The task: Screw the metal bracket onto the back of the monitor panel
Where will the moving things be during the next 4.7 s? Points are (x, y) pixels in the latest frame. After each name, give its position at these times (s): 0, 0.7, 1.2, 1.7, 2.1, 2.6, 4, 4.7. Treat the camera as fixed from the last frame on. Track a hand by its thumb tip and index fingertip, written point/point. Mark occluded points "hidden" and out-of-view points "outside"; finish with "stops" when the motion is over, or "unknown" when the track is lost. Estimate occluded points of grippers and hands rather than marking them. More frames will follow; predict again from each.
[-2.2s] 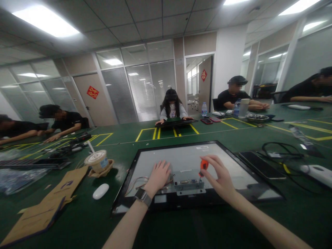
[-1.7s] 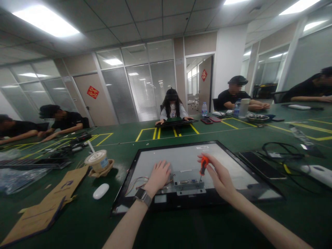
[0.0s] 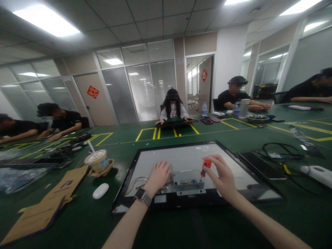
right hand: (205, 166)/(203, 160) (207, 164)/(203, 154) (206, 165)/(202, 156) (204, 166)/(201, 156) (205, 164)/(203, 153) stops

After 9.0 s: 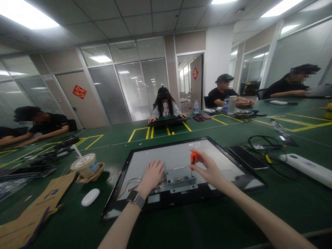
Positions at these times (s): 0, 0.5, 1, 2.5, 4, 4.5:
orange-handled screwdriver: (193, 163) (194, 162) (194, 161) (193, 163) (185, 168) (175, 165)
right hand: (192, 164)/(190, 151) (194, 164)/(191, 151) (193, 163)/(191, 149) (192, 164)/(189, 149) (185, 170)/(184, 157) (172, 165)/(169, 160)

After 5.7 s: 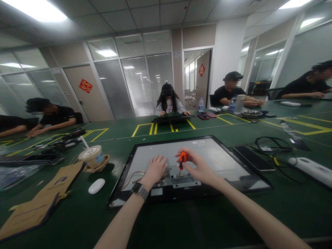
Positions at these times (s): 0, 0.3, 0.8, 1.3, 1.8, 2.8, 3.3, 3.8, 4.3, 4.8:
orange-handled screwdriver: (182, 162) (181, 161) (181, 160) (180, 162) (181, 162) (181, 162) (195, 141) hidden hidden hidden
left hand: (165, 164)/(166, 158) (165, 164)/(166, 158) (165, 164)/(166, 158) (165, 164)/(166, 158) (165, 164)/(166, 158) (165, 164)/(166, 158) (165, 164)/(166, 158) (165, 164)/(166, 158) (172, 169)/(171, 167) (172, 183)/(170, 168)
right hand: (182, 164)/(177, 153) (181, 163)/(177, 150) (181, 164)/(177, 149) (180, 165)/(178, 149) (180, 166)/(177, 153) (183, 165)/(178, 152) (195, 146)/(194, 133) (211, 157)/(208, 155) (198, 173)/(191, 159) (200, 178)/(192, 163)

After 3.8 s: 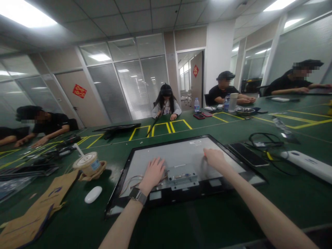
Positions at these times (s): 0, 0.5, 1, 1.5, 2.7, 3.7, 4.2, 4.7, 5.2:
orange-handled screwdriver: hidden hidden hidden hidden (207, 147) (197, 156) (192, 161) (194, 162) (196, 160)
left hand: (163, 167)/(164, 161) (170, 171)/(169, 169) (170, 185)/(169, 170) (170, 184)/(169, 171) (169, 167)/(173, 168) (165, 168)/(169, 167) stops
right hand: (208, 156)/(205, 155) (196, 173)/(189, 159) (198, 178)/(190, 163) (198, 178)/(192, 165) (205, 141)/(205, 137) (195, 155)/(197, 147) (195, 157)/(189, 150) (198, 155)/(191, 152) (195, 155)/(194, 154)

